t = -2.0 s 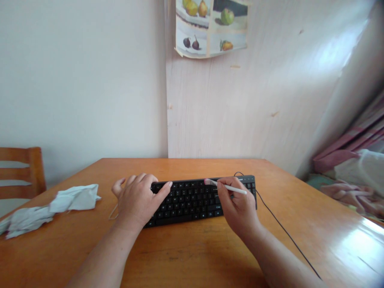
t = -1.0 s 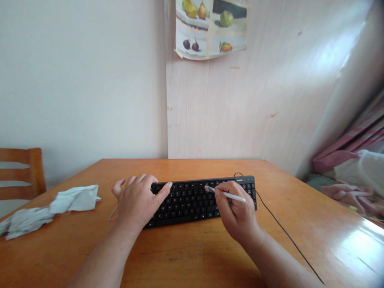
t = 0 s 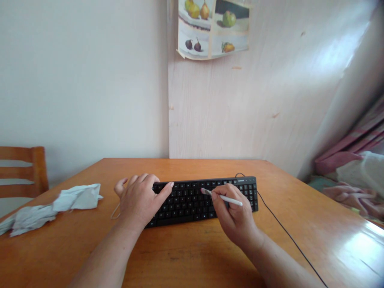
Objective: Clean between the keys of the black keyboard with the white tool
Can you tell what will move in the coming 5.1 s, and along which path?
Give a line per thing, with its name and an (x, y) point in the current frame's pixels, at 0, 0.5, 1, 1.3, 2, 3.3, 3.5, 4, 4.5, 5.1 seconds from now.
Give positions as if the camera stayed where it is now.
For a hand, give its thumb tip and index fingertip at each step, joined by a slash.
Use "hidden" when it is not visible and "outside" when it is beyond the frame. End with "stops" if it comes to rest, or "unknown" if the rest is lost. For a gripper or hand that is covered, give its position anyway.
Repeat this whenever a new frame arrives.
small white cleaning brush: (222, 198) (219, 196) (224, 194) (224, 196) (233, 189) (234, 187) (230, 190) (231, 191) (233, 191) (234, 190)
right hand: (216, 195)/(213, 198) (215, 196)/(211, 197) (218, 193)/(215, 195) (218, 193)/(217, 197) (226, 187)/(224, 191) (226, 186)/(223, 188) (225, 189)/(223, 194) (225, 188)/(224, 194) (225, 188)/(225, 194) (226, 189)/(227, 193)

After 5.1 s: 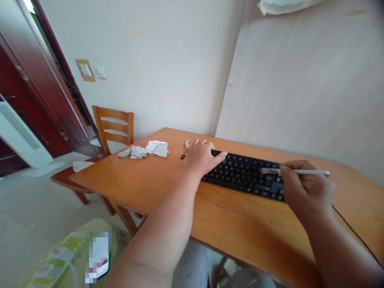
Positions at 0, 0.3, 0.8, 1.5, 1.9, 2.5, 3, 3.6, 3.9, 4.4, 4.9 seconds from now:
small white cleaning brush: (295, 172) (299, 171) (312, 167) (335, 156) (315, 175) (292, 177) (290, 177) (294, 178) (312, 179) (305, 179) (303, 177)
right hand: (284, 168)/(282, 173) (289, 169)/(287, 172) (301, 162)/(295, 164) (319, 154)/(317, 153) (302, 173)/(300, 169) (286, 174)/(284, 176) (285, 174)/(282, 176) (287, 175)/(284, 176) (301, 173)/(299, 175) (295, 173)/(295, 179) (296, 174)/(294, 178)

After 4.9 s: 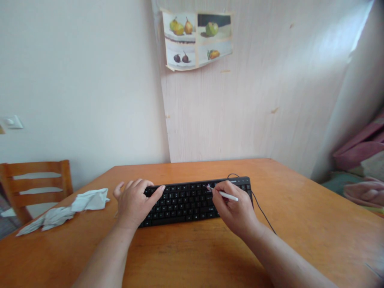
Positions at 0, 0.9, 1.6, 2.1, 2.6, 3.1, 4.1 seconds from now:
small white cleaning brush: (223, 194) (209, 197) (237, 186) (207, 203) (219, 196) (240, 185) (236, 185)
right hand: (217, 192)/(217, 196) (207, 200)/(204, 197) (231, 185)/(230, 188) (205, 206)/(198, 203) (216, 197)/(211, 198) (233, 184)/(230, 186) (229, 182)/(226, 186)

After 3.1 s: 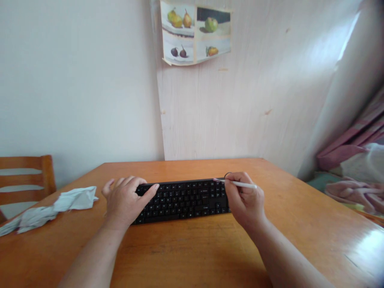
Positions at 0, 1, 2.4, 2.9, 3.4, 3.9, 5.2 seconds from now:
small white cleaning brush: (235, 183) (232, 183) (230, 194) (230, 195) (232, 199) (228, 200) (239, 194)
right hand: (228, 183)/(225, 185) (224, 181)/(221, 184) (226, 194)/(223, 194) (226, 196)/(224, 197) (226, 199)/(223, 199) (223, 201)/(218, 199) (232, 193)/(230, 194)

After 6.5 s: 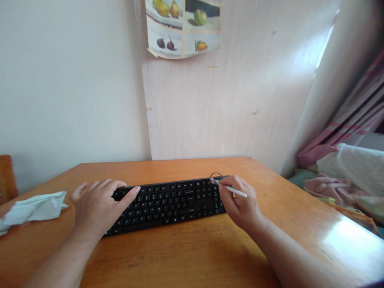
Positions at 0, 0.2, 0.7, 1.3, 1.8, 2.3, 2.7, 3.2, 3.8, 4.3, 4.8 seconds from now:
small white cleaning brush: (229, 188) (230, 189) (225, 195) (221, 194) (219, 197) (232, 189) (215, 200) (220, 197) (229, 193) (218, 199) (222, 200)
right hand: (222, 189)/(221, 191) (223, 188)/(223, 192) (219, 195)/(218, 196) (218, 194)/(217, 196) (216, 198)/(213, 199) (224, 188)/(224, 193) (210, 203)/(209, 204) (218, 199)/(216, 201) (223, 194)/(223, 198) (217, 200)/(212, 201) (220, 202)/(217, 205)

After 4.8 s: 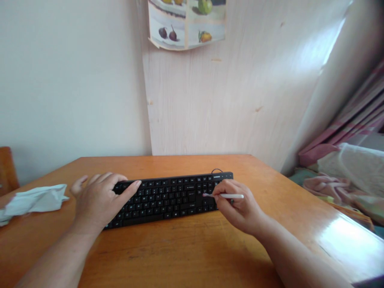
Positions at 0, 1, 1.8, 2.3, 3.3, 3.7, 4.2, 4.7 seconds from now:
small white cleaning brush: (223, 196) (228, 190) (216, 205) (217, 200) (215, 203) (218, 191) (222, 192) (221, 197)
right hand: (221, 197)/(218, 200) (221, 190)/(219, 192) (210, 202)/(211, 209) (211, 199)/(210, 202) (211, 202)/(210, 206) (214, 194)/(209, 192) (217, 192)/(215, 195) (218, 198)/(217, 203)

